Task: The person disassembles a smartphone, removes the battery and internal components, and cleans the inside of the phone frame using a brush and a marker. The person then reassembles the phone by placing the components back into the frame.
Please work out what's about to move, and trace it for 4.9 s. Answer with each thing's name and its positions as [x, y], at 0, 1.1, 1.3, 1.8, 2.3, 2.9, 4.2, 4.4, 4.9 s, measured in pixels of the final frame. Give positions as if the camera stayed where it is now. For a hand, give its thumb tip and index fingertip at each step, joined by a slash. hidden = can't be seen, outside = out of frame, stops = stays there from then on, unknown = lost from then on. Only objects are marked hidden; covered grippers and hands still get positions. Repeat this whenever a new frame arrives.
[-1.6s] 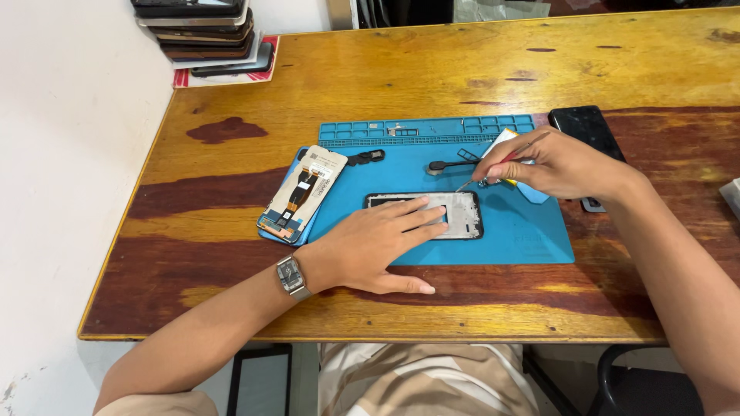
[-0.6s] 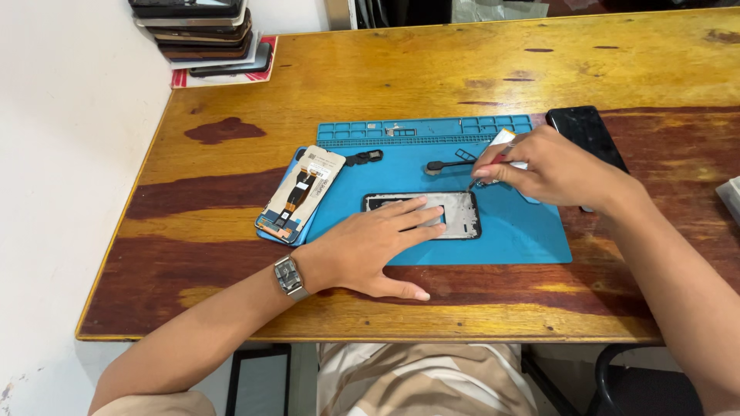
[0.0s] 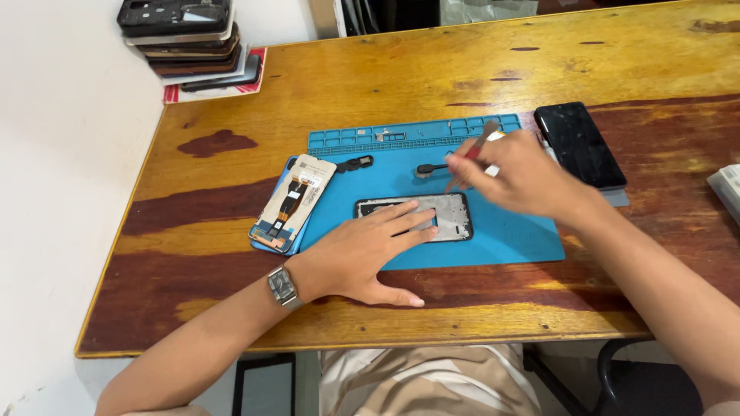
red-handled metal scraper tool: [472, 155] [478, 167] [478, 165] [479, 165] [479, 166] [481, 165] [492, 153] [508, 134] [482, 160]
left hand: [421, 307]/[433, 230] [418, 308]/[434, 231] [417, 308]/[433, 232] [417, 308]/[433, 231] [416, 308]/[432, 233] [416, 309]/[432, 231] [418, 308]/[434, 231] [415, 307]/[429, 231] [422, 234]/[413, 216]
right hand: [457, 170]/[470, 182] [462, 181]/[492, 190] [460, 180]/[476, 182] [463, 179]/[484, 188] [463, 182]/[481, 188] [463, 182]/[480, 188] [472, 162]/[469, 170] [491, 134]/[481, 152] [466, 160]/[450, 182]

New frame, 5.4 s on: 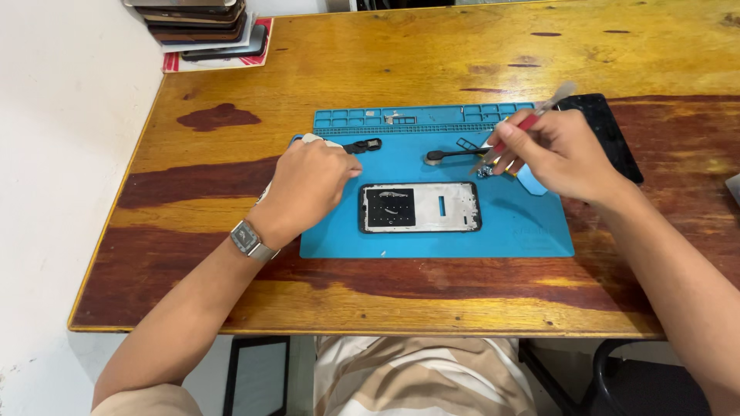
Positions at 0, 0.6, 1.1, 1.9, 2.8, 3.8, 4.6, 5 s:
red-handled metal scraper tool: [524, 125] [499, 150] [496, 161] [482, 176] [476, 180] [465, 185] [487, 175] [496, 165]
left hand: [352, 171]/[355, 172] [410, 252]/[414, 214] [410, 253]/[414, 214] [403, 239]/[413, 216] [401, 241]/[411, 219] [393, 243]/[410, 211] stops
right hand: [500, 128]/[490, 145] [481, 162]/[488, 169] [475, 177]/[477, 173] [468, 187]/[467, 176] [467, 190]/[464, 177] [447, 194]/[450, 185] [465, 188]/[457, 177] [478, 185]/[473, 176]

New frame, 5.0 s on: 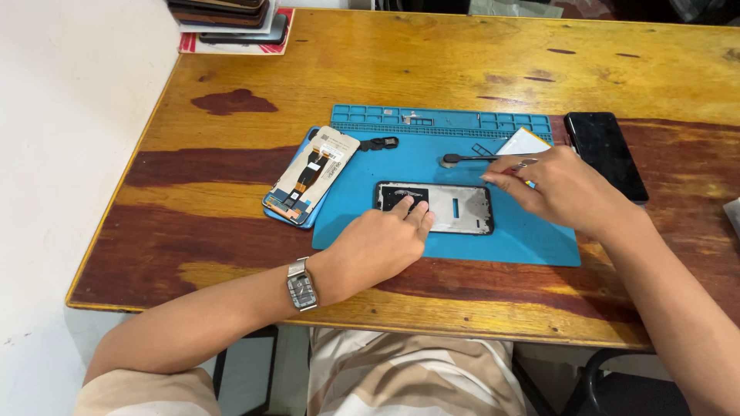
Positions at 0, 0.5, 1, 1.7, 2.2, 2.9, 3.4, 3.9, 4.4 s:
red-handled metal scraper tool: [513, 169] [486, 163] [488, 146] [501, 138] [518, 140] [516, 161] [552, 168] [588, 168] [527, 151]
black cleaning brush: [499, 158] [499, 158] [499, 158] [499, 158] [499, 158] [496, 157] [517, 174] [548, 174] [513, 142]
left hand: [409, 238]/[424, 209] [409, 236]/[423, 209] [407, 238]/[420, 210] [408, 237]/[423, 208] [406, 246]/[405, 214] [416, 251]/[427, 190] [421, 267]/[433, 220] [419, 269]/[431, 222] [420, 263]/[434, 220]
right hand: [494, 187]/[489, 178] [477, 179]/[497, 178] [477, 160]/[491, 166] [483, 149]/[500, 181] [499, 142]/[516, 158] [502, 162]/[494, 149] [544, 178]/[525, 170] [565, 174]/[551, 167] [530, 155]/[507, 131]

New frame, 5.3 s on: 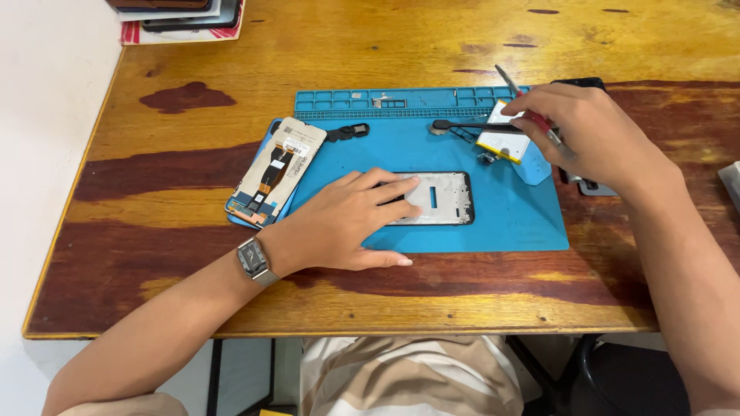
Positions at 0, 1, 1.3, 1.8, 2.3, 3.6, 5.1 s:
red-handled metal scraper tool: [535, 117] [481, 157] [466, 169] [462, 170] hidden hidden hidden
left hand: [404, 265]/[414, 211] [401, 263]/[412, 209] [399, 263]/[409, 210] [398, 265]/[408, 212] [400, 263]/[418, 208] [400, 262]/[417, 209] [424, 295]/[404, 211]
right hand: [524, 128]/[508, 106] [503, 166]/[470, 138] [482, 181]/[488, 178] [483, 185]/[484, 176] [481, 179]/[461, 158] [494, 178]/[470, 160] [425, 206]/[407, 172]

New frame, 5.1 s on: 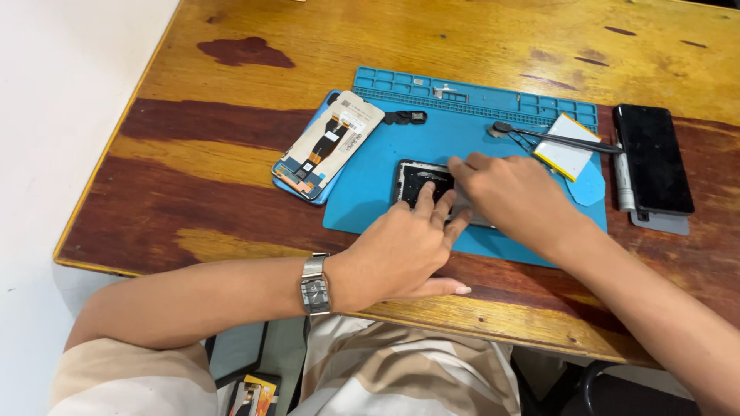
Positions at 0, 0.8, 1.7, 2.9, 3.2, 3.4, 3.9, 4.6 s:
black and silver phone frame: [449, 196] [449, 196] [449, 196] [460, 159] [473, 162] [467, 165] [455, 179] [454, 183]
phone motherboard: hidden hidden hidden [428, 174] [443, 183] [440, 184] [438, 192] [434, 194]
left hand: [462, 293]/[455, 206] [454, 299]/[457, 204] [434, 206]/[441, 140] [440, 153]/[437, 139] [448, 157]/[437, 96] [444, 192]/[423, 98] [437, 201]/[431, 151] [436, 203]/[431, 158]
right hand: [474, 205]/[462, 167] [449, 180]/[419, 148] [567, 135]/[575, 111] [495, 171]/[491, 153] [516, 144]/[498, 158] [509, 148]/[492, 166] [460, 177]/[459, 158] [455, 170]/[447, 157]

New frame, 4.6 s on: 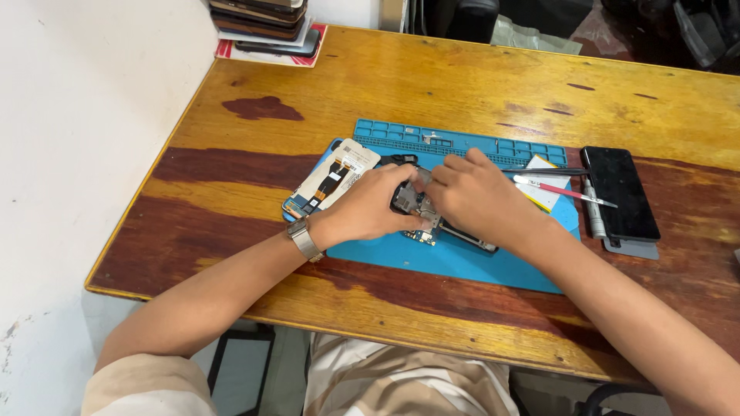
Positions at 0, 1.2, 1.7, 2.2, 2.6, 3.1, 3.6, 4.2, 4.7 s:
black and silver phone frame: [444, 211] [446, 203] [443, 206] [446, 206] [449, 209] [451, 208] [451, 207] [457, 208] [462, 208]
phone motherboard: [425, 221] [427, 215] [425, 218] [424, 217] [425, 216] [426, 215] [427, 214] [427, 208] [394, 155]
left hand: [428, 229]/[422, 189] [426, 203]/[413, 202] [426, 203]/[414, 200] [427, 203]/[413, 200] [429, 200]/[415, 200] [429, 198]/[413, 198] [427, 198]/[414, 197] [423, 192]/[411, 195] [391, 135]/[387, 143]
right hand: [444, 200]/[436, 188] [448, 208]/[445, 184] [438, 203]/[437, 195] [438, 198]/[440, 188] [451, 200]/[438, 187] [446, 197]/[444, 191] [447, 202]/[447, 192] [452, 192]/[449, 168] [474, 244]/[484, 183]

